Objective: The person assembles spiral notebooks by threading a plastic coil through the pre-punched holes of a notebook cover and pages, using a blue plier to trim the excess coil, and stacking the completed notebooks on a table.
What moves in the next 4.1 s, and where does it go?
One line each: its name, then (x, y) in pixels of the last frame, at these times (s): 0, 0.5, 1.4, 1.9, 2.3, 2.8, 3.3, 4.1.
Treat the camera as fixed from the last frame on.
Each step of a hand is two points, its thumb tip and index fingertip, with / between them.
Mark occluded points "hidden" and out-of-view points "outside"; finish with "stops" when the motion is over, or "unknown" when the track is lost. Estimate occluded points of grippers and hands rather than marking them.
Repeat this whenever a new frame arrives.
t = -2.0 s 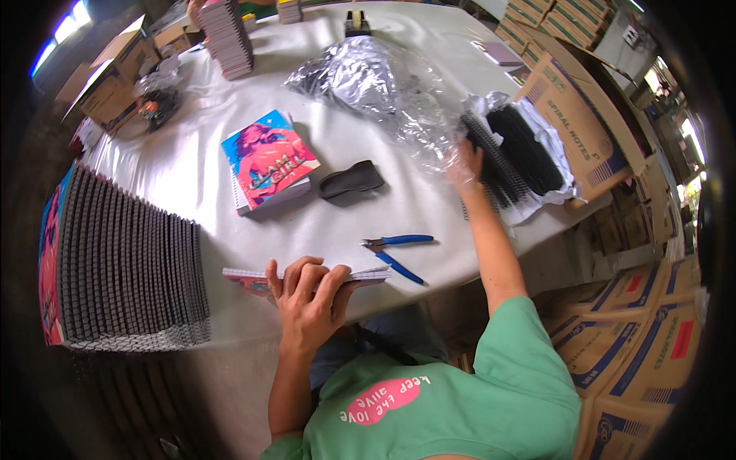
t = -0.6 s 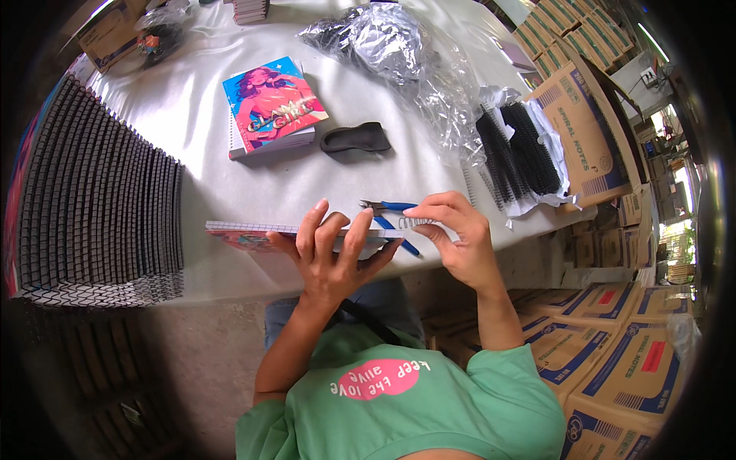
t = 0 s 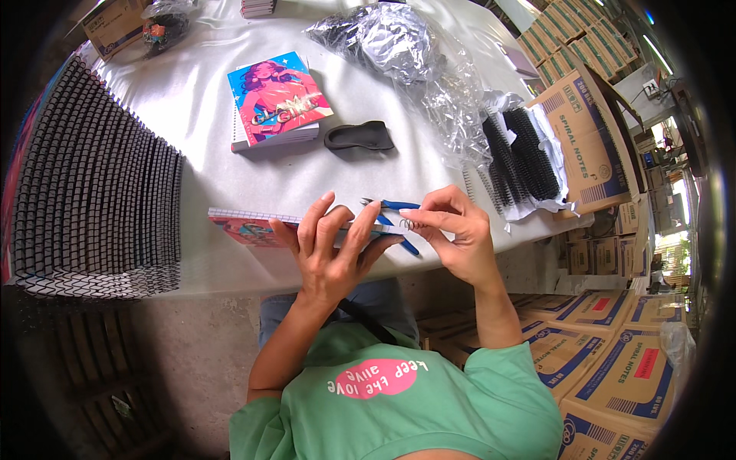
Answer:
black rubber pad: (359, 137) (359, 137) (350, 136) (466, 253) (436, 218) (399, 210) (331, 158) (321, 176)
Glam Girl notebook: (306, 230) (308, 226) (314, 232) (309, 234) (301, 232) (310, 220) (317, 219) (311, 211)
black spiral coil: (414, 225) (422, 233) (431, 267) (410, 252) (422, 244) (412, 228) (385, 216) (365, 205)
left hand: (390, 234)/(374, 206) (389, 232)/(375, 213) (375, 251)/(347, 237) (379, 241)/(340, 238) (375, 242)/(340, 234) (340, 226)/(291, 197) (335, 217)/(278, 189) (318, 204)/(247, 171)
right hand: (420, 225)/(411, 207) (424, 240)/(405, 217) (376, 143)/(358, 128) (426, 228)/(422, 221) (397, 207)/(382, 201) (377, 205)/(365, 196) (344, 163)/(335, 157) (318, 171)/(297, 168)

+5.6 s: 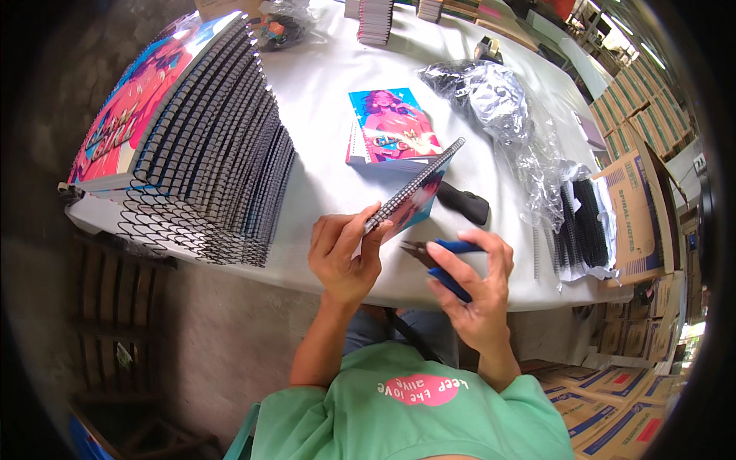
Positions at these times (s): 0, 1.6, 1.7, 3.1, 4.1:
blue-handled pliers: (437, 259) (456, 263) stops
Glam Girl notebook: (414, 195) outside outside (152, 80) (152, 80)

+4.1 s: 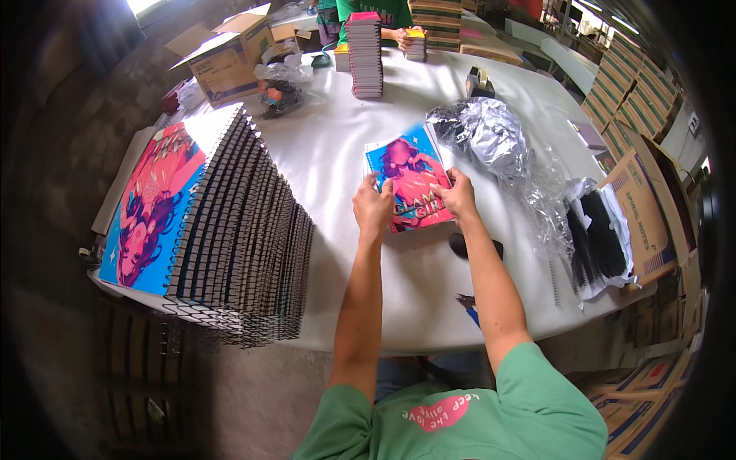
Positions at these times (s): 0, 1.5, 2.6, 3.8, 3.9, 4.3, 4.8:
Glam Girl notebook: (411, 176) (410, 276) (410, 305) (419, 299) (419, 298) (425, 298) (431, 301)
left hand: (387, 181)/(373, 177) (373, 296)/(356, 273) (449, 307)/(450, 293) (494, 307)/(480, 293) (495, 305)/(482, 293) (493, 307)/(486, 299) (486, 307)/(473, 294)
right hand: (432, 187)/(438, 180) (488, 279)/(500, 244) (469, 333)/(466, 311) (516, 303)/(512, 292) (516, 303)/(511, 292) (519, 305)/(513, 298) (520, 308)/(517, 299)

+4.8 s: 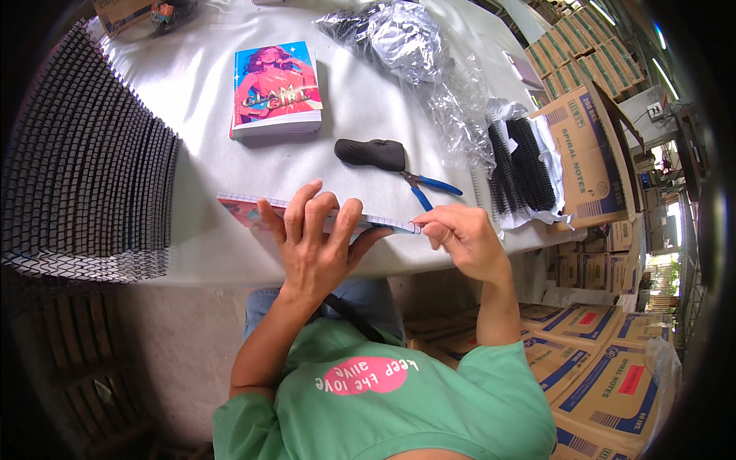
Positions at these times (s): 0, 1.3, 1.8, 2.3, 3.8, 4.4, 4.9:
black rubber pad: (370, 153) (432, 226) (398, 189) (456, 215) (354, 162) (303, 126) (235, 164)
Glam Girl notebook: (316, 219) (305, 204) (302, 202) (302, 195) (324, 195) (334, 195) (337, 203)
black spiral coil: (419, 227) (449, 251) (435, 230) (441, 239) (394, 201) (382, 195) (355, 193)
left hand: (377, 226)/(355, 207) (387, 227)/(342, 213) (383, 231)/(344, 212) (387, 229)/(347, 182) (341, 193)/(280, 152) (330, 191)/(273, 152) (323, 191)/(255, 149)
right hand: (420, 230)/(418, 218) (421, 212)/(412, 207) (412, 205)/(409, 202) (403, 203)/(395, 200) (350, 156)/(334, 151) (341, 153)/(323, 140) (306, 150)/(287, 138)

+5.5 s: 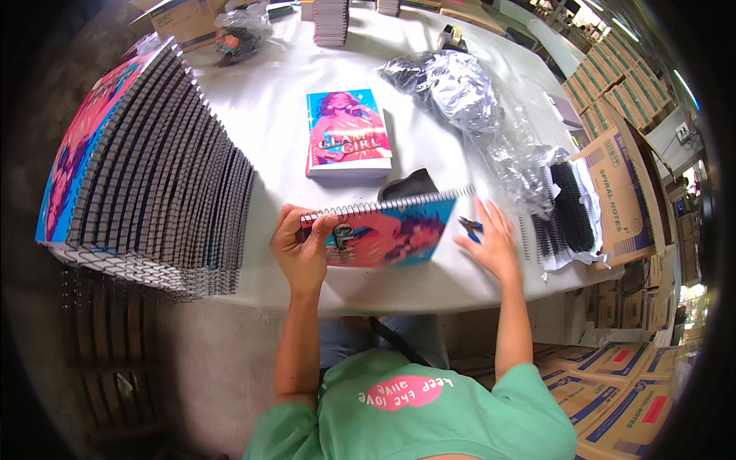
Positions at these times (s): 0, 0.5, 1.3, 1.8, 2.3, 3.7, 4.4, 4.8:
blue-handled pliers: (473, 230) (414, 289) (449, 264) hidden hidden (491, 258) stops
Glam Girl notebook: (385, 232) (389, 208) (370, 219) (295, 384) (90, 143) (81, 137) stops
Glam Girl notebook: (347, 129) (347, 129) (347, 129) (347, 129) (347, 129) (371, 127) (390, 101) (389, 111)
black spiral coil: (389, 204) (389, 197) (370, 185) (273, 349) hidden hidden hidden hidden
left hand: (334, 215)/(323, 221) (360, 238)/(348, 218) (309, 228)/(290, 208) (164, 396)/(143, 364) (29, 220)/(40, 198) (343, 149)/(314, 142) (334, 126)/(331, 119) (324, 141)/(315, 144)
right hand: (464, 234)/(478, 204) (408, 295)/(405, 261) (438, 277)/(447, 242) (459, 198)/(475, 142) (137, 54)/(155, 39) (396, 131)/(402, 127) (410, 115)/(420, 106) (418, 116)/(431, 114)

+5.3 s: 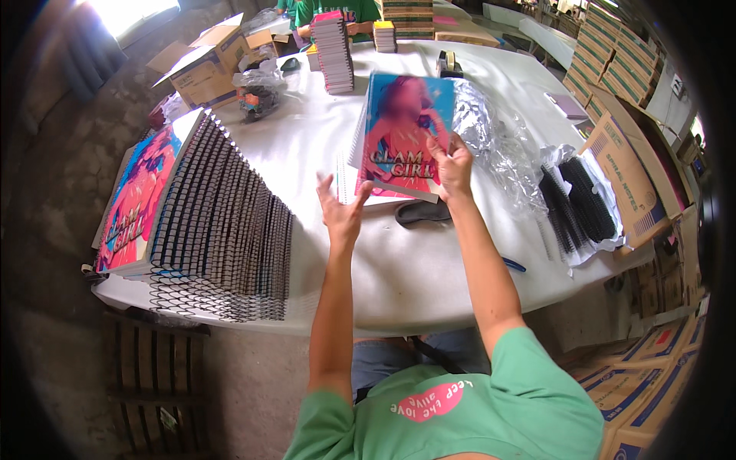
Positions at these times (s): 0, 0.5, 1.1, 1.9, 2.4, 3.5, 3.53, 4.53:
black rubber pad: (423, 212) (423, 212) (423, 212) (423, 212) (423, 212) (423, 212) (423, 212) (514, 265)
Glam Girl notebook: (405, 136) (412, 272) (398, 277) (410, 273) (409, 267) (412, 265) (411, 266) (399, 275)
black spiral coil: hidden hidden hidden hidden (504, 264) (505, 267) (507, 265) (496, 286)
left hand: (374, 188)/(333, 176) (380, 289)/(351, 259) (417, 275)/(389, 258) (476, 276)/(450, 257) (472, 271)/(455, 255) (464, 271)/(447, 250) (463, 271)/(445, 250) (459, 287)/(430, 284)
right hand: (431, 142)/(441, 125) (450, 287)/(453, 272) (439, 283)/(448, 269) (564, 199)/(562, 183) (493, 265)/(485, 256) (498, 266)/(492, 239) (499, 265)/(494, 238) (484, 267)/(482, 255)

